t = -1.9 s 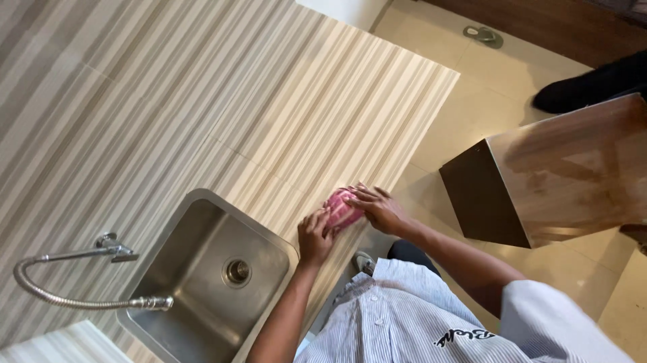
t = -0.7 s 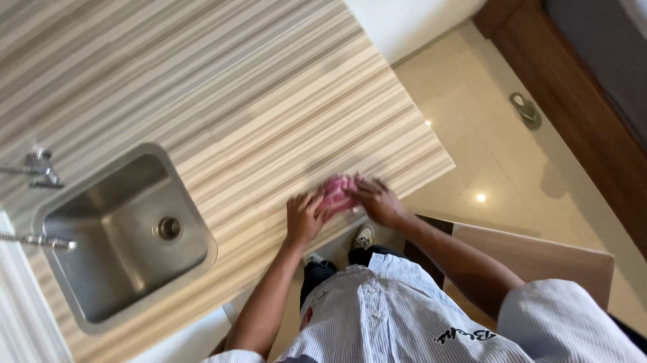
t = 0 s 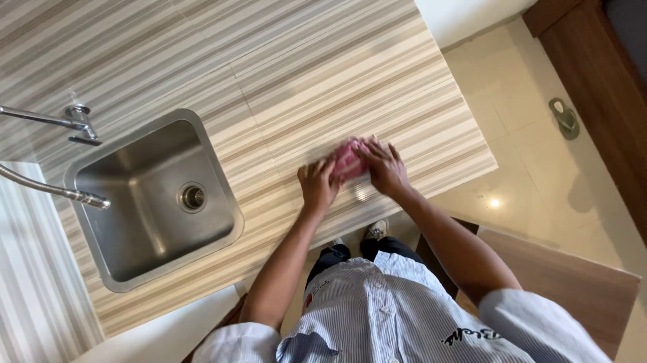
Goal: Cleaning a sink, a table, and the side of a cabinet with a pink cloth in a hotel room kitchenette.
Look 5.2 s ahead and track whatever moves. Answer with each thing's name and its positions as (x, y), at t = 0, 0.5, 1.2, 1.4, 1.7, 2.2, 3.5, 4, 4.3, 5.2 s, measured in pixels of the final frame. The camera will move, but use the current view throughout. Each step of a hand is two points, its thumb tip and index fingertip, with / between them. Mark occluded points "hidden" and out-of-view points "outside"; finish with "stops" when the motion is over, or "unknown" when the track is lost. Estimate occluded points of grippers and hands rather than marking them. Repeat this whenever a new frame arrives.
pink checked cloth: (349, 159) (289, 181) (291, 193) (301, 175) (306, 171) (301, 202) (393, 121) (352, 135) (308, 207) (275, 178)
left hand: (345, 179)/(336, 160) (282, 195)/(273, 175) (278, 196)/(268, 184) (290, 192)/(278, 171) (287, 207)/(284, 185) (285, 205)/(282, 194) (310, 189)/(302, 172) (311, 195)/(300, 179) (288, 206)/(279, 187) (272, 211)/(254, 188)
right hand: (370, 164)/(355, 149) (311, 183)/(293, 166) (304, 196)/(303, 179) (307, 188)/(308, 161) (308, 195)/(302, 173) (314, 210)/(291, 196) (372, 133)/(380, 106) (342, 150)/(334, 132) (301, 215)/(289, 198) (279, 200)/(275, 170)

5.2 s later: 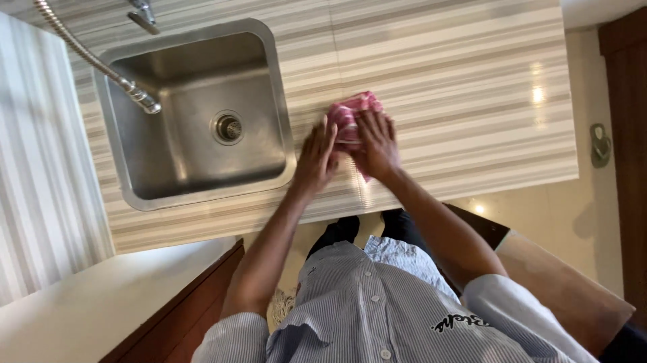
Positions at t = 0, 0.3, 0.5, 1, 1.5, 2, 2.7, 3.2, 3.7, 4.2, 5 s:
pink checked cloth: (355, 123) (380, 173) (370, 115) (372, 133) (357, 180) (365, 167) (465, 160) (470, 147) (420, 131) (405, 93) (382, 166)
left hand: (343, 158)/(334, 128) (371, 191)/(373, 161) (370, 145)/(365, 110) (367, 159)/(363, 134) (364, 193)/(353, 164) (375, 161)/(370, 131) (462, 197)/(459, 156) (473, 168)/(472, 130) (431, 150)/(423, 122) (401, 134)/(403, 100) (386, 188)/(386, 154)
right hand: (346, 149)/(355, 115) (384, 186)/(373, 159) (370, 137)/(371, 104) (377, 157)/(369, 128) (377, 182)/(355, 167) (383, 180)/(369, 156) (487, 166)/(470, 148) (490, 154)/(477, 139) (436, 152)/(427, 124) (408, 124)/(414, 88) (411, 175)/(398, 153)

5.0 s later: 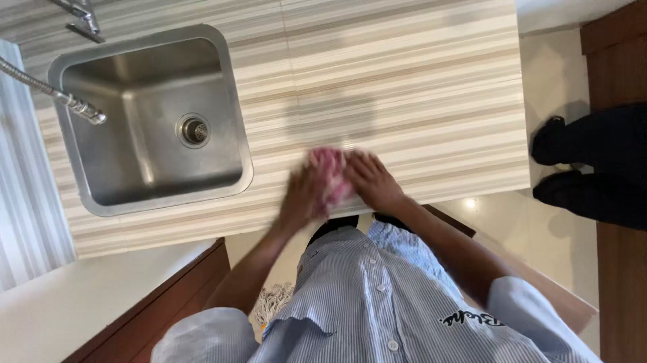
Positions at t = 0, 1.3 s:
pink checked cloth: (330, 175) (443, 161)
left hand: (333, 197)/(331, 164) (443, 189)/(451, 155)
right hand: (359, 184)/(345, 163) (469, 169)/(456, 151)

